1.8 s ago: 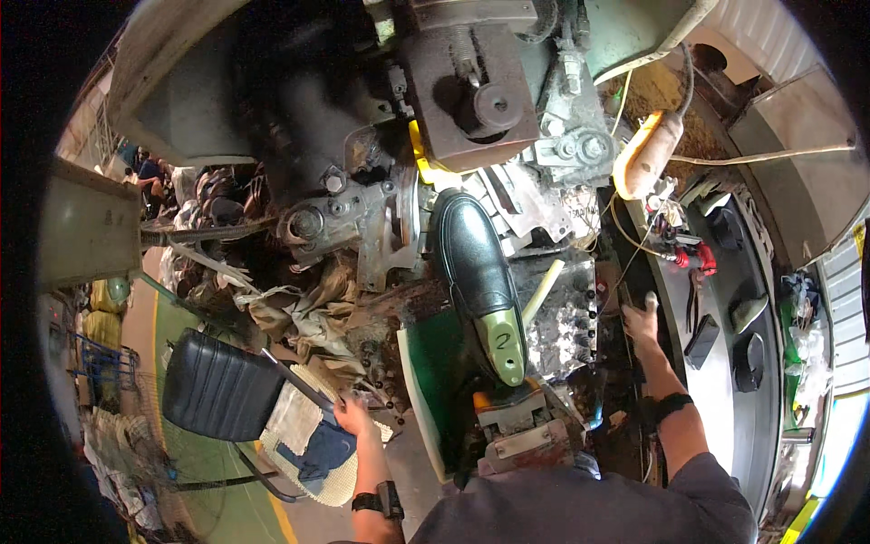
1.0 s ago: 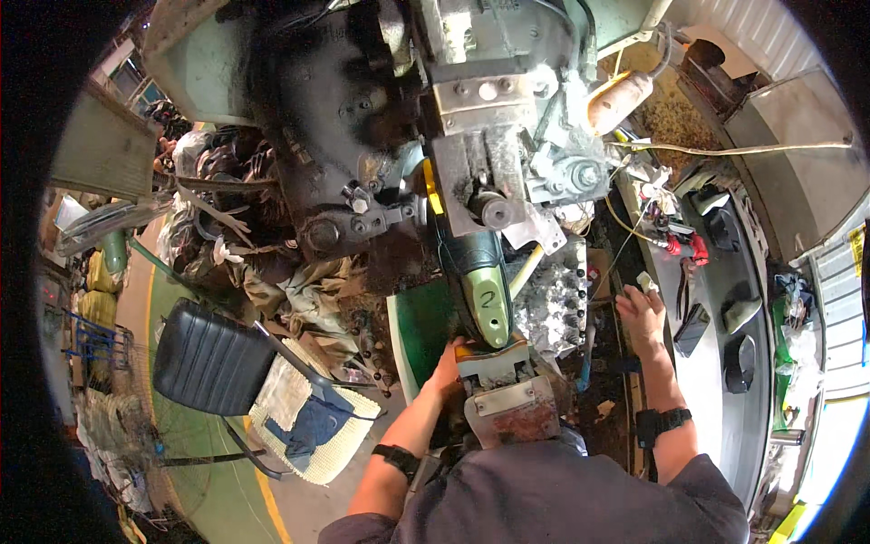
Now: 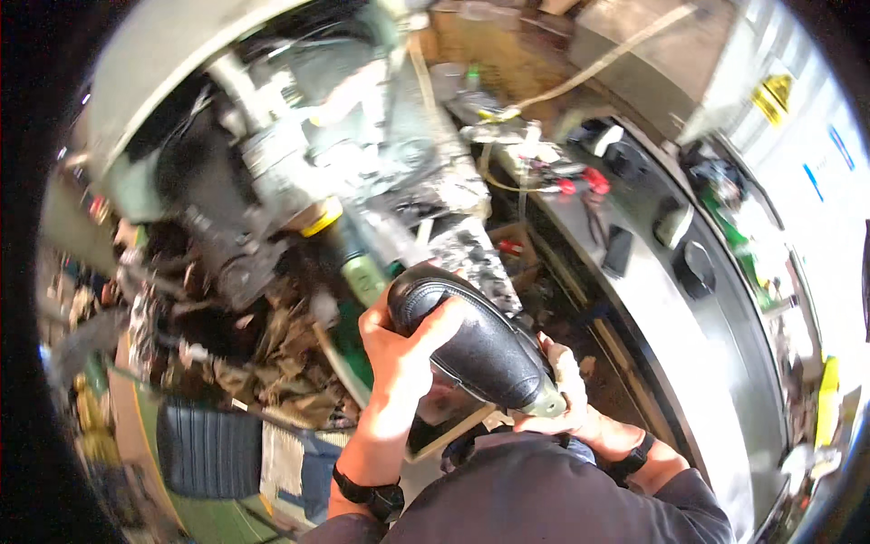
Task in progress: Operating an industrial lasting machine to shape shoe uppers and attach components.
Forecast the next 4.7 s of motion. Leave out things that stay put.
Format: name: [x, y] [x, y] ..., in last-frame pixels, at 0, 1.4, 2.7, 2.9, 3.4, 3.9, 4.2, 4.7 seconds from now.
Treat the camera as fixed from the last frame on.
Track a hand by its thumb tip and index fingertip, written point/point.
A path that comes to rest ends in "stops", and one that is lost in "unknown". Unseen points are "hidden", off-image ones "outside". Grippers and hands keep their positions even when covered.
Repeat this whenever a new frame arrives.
black leather loafer on green last: [473, 340] [754, 439] stops
black leather loafer on green last: [352, 258] [352, 258] [352, 258] [352, 258] [352, 258] [352, 258] [352, 258] [317, 214]
black leather shoe upper: [695, 269] [699, 302] [671, 358] [668, 358] [655, 367] [648, 374] [627, 330] [436, 293]
green shoe last with white insole: [673, 224] [673, 224] [656, 393] [648, 390] [638, 403] [637, 419] [630, 390] [498, 360]
left hand: [454, 300]/[440, 270] [703, 323]/[713, 319] [691, 319]/[684, 324] [684, 317]/[675, 320] [675, 342]/[663, 328] [681, 336]/[669, 324] [644, 280]/[626, 268] [357, 243]/[299, 225]
right hand: [518, 431]/[549, 347] [699, 386]/[694, 390] [662, 407]/[674, 396] [657, 389]/[683, 386] [649, 408]/[676, 400] [680, 375]/[661, 380] [659, 332]/[655, 315] [485, 285]/[483, 268]

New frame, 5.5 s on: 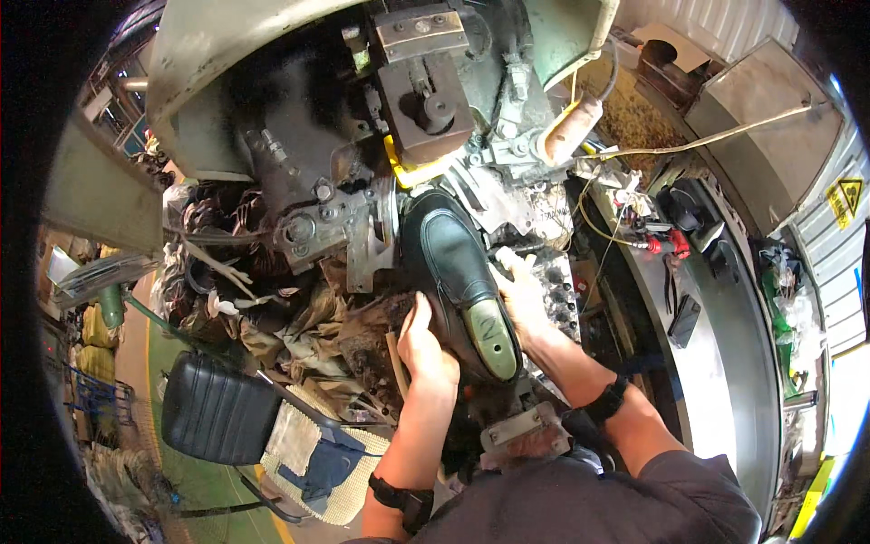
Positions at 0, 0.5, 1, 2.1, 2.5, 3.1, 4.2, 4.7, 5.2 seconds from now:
black leather loafer on green last: hidden hidden hidden hidden [456, 434] hidden [395, 438] [519, 409] [698, 396]
black leather shoe upper: [450, 269] [449, 263] [448, 265] [456, 265] [456, 265] [447, 246] [455, 263] stops
green shoe last with white insole: [489, 335] [487, 331] [482, 338] [488, 341] [488, 341] [478, 321] stops
left hand: [419, 294]/[429, 289] [418, 290]/[432, 284] [418, 289]/[430, 287] [353, 373]/[358, 373] [392, 417]/[386, 414] [429, 291]/[449, 279] [348, 435]/[339, 397] [465, 421]/[428, 293] [707, 362]/[692, 294]
right hand: [487, 267]/[497, 251] [483, 263]/[495, 243] [481, 263]/[502, 243] [562, 263]/[567, 259] [579, 274]/[589, 260] [494, 270]/[469, 271] [536, 350]/[526, 328] [617, 395]/[537, 394] [698, 429]/[667, 405]

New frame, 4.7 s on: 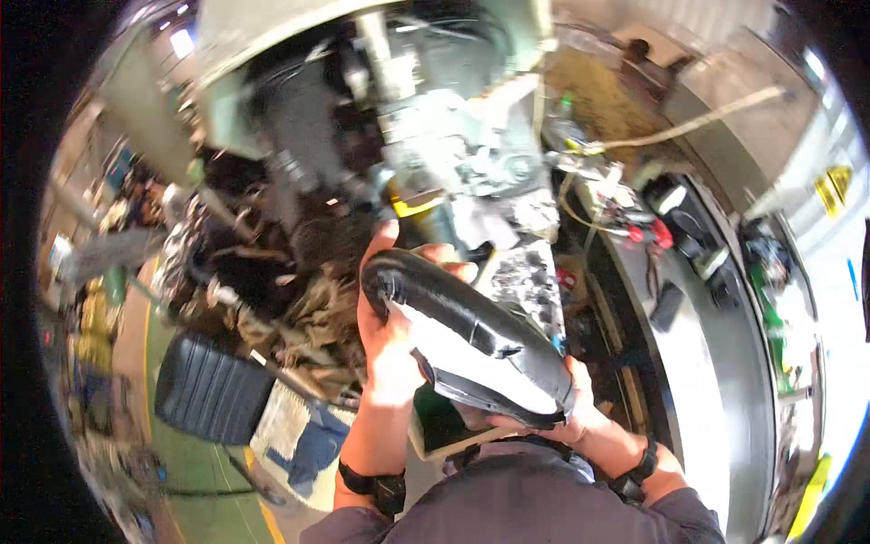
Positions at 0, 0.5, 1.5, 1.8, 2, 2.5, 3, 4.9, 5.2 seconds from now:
black leather loafer on green last: [469, 340] [706, 361] [763, 395] [741, 408] [749, 454] [782, 481] stops
black leather shoe upper: [428, 228] [428, 228] hidden hidden hidden hidden [390, 230] [729, 415] [743, 461]
green shoe last with white insole: [451, 283] [451, 283] [451, 283] [441, 278] [434, 275] [419, 268] [406, 261] [739, 423] [744, 461]
left hand: [409, 327]/[392, 229] [668, 316]/[652, 255] [703, 357]/[704, 370] [693, 375]/[685, 390] [680, 374]/[677, 356] [466, 263]/[447, 229] [421, 264]/[379, 238] [708, 378]/[697, 380] [611, 353]/[606, 340]
right hand: [579, 351]/[504, 354] [677, 405]/[644, 382] [726, 409]/[741, 397] [718, 425]/[719, 423] [743, 481]/[737, 476] [712, 422]/[717, 422] [675, 368]/[677, 356] [729, 437]/[728, 437] [750, 479]/[749, 490]

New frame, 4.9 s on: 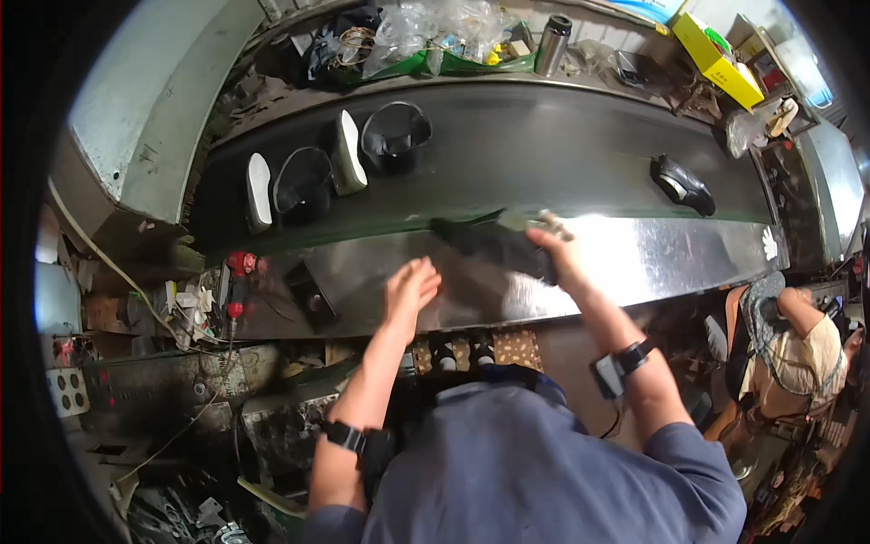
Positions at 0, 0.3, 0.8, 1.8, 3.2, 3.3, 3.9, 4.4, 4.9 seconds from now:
black leather shoe upper: [492, 245] [599, 176] [630, 182] stops
green shoe last with white insole: [518, 222] [598, 172] [628, 182] [628, 182] [628, 182] [628, 182] [628, 182] [628, 182] hidden
black leather shoe upper: [396, 137] [396, 137] [409, 133] [545, 247] [472, 275] [480, 296] [445, 315] [318, 468] [264, 523]
green shoe last with white insole: [348, 152] [348, 152] [348, 152] [441, 228] [495, 311] [509, 333] [487, 356] [374, 500] [302, 539]
left hand: [420, 260]/[424, 264] [352, 388]/[340, 382] [354, 341]/[351, 337] [432, 277]/[445, 260] [445, 224]/[438, 232] [452, 238]/[442, 245] [420, 268]/[406, 269] [240, 485]/[247, 482] outside
right hand: [534, 238]/[539, 220] [634, 167]/[649, 170] [420, 140]/[464, 143] [583, 303]/[564, 292] [489, 337]/[514, 300] [499, 348]/[519, 314] [487, 326]/[504, 286] [303, 484]/[294, 459] [251, 536]/[246, 526]

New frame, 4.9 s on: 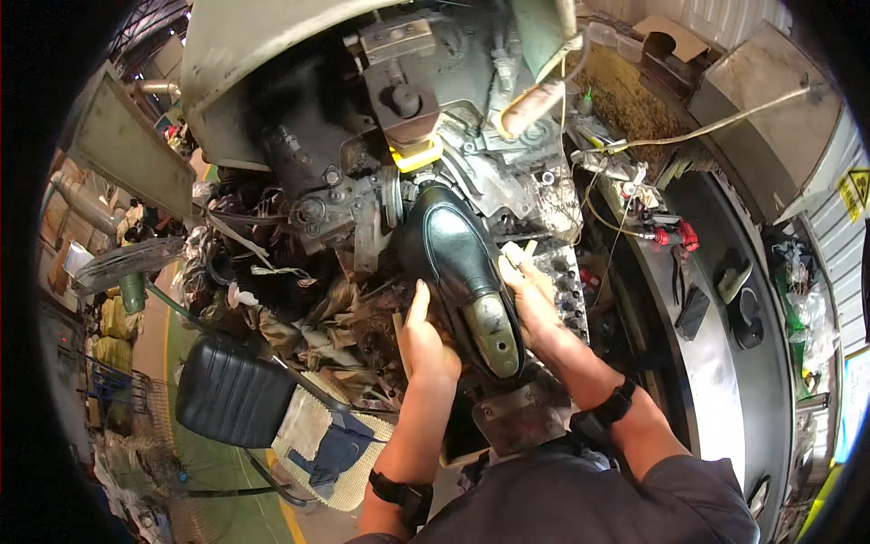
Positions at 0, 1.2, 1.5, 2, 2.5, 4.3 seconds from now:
green shoe last with white insole: [493, 333] [491, 330] [485, 331] [481, 333] [475, 319] hidden
black leather shoe upper: [746, 318] [746, 318] [746, 318] [746, 318] [746, 318] [746, 423]
green shoe last with white insole: [734, 282] [734, 282] [734, 282] [734, 282] [734, 282] [749, 322]
left hand: [420, 284]/[443, 274] [425, 272]/[435, 272] [424, 267]/[430, 276] [422, 270]/[431, 269] [351, 405]/[350, 406] [733, 347]/[734, 318]
right hand: [502, 261]/[499, 251] [490, 251]/[498, 235] [488, 242]/[499, 228] [490, 241]/[496, 234] [570, 275]/[595, 259] [741, 459]/[738, 454]

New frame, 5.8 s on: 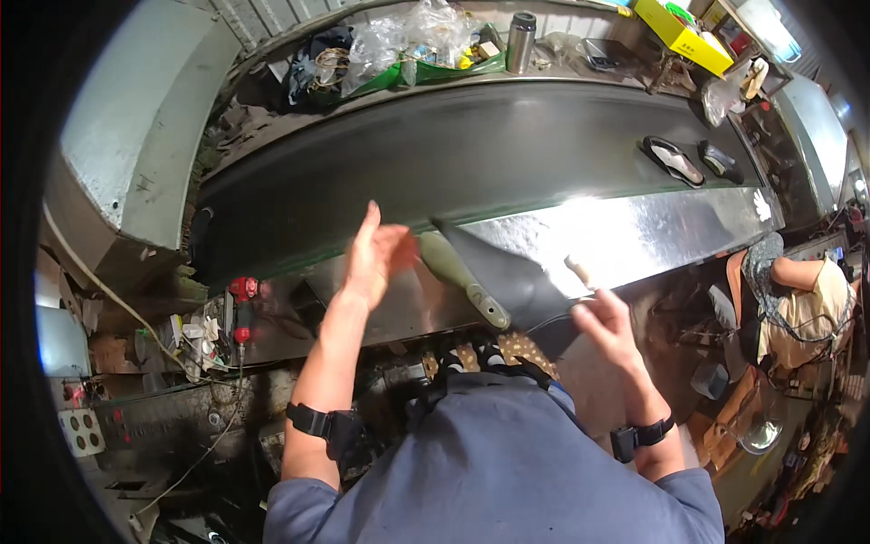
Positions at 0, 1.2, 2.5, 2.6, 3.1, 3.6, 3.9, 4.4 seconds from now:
black leather shoe upper: [514, 276] [468, 289] outside outside outside outside outside outside
green shoe last with white insole: [459, 276] [511, 334] outside outside outside outside outside outside
left hand: [379, 202]/[409, 225] [444, 262]/[430, 265] outside outside outside outside outside outside
right hand: [570, 315]/[566, 293] [511, 357]/[514, 307] outside/[272, 543] outside [270, 539]/[264, 523] [269, 543]/[262, 526] [272, 536]/[261, 517] [266, 542]/[261, 521]

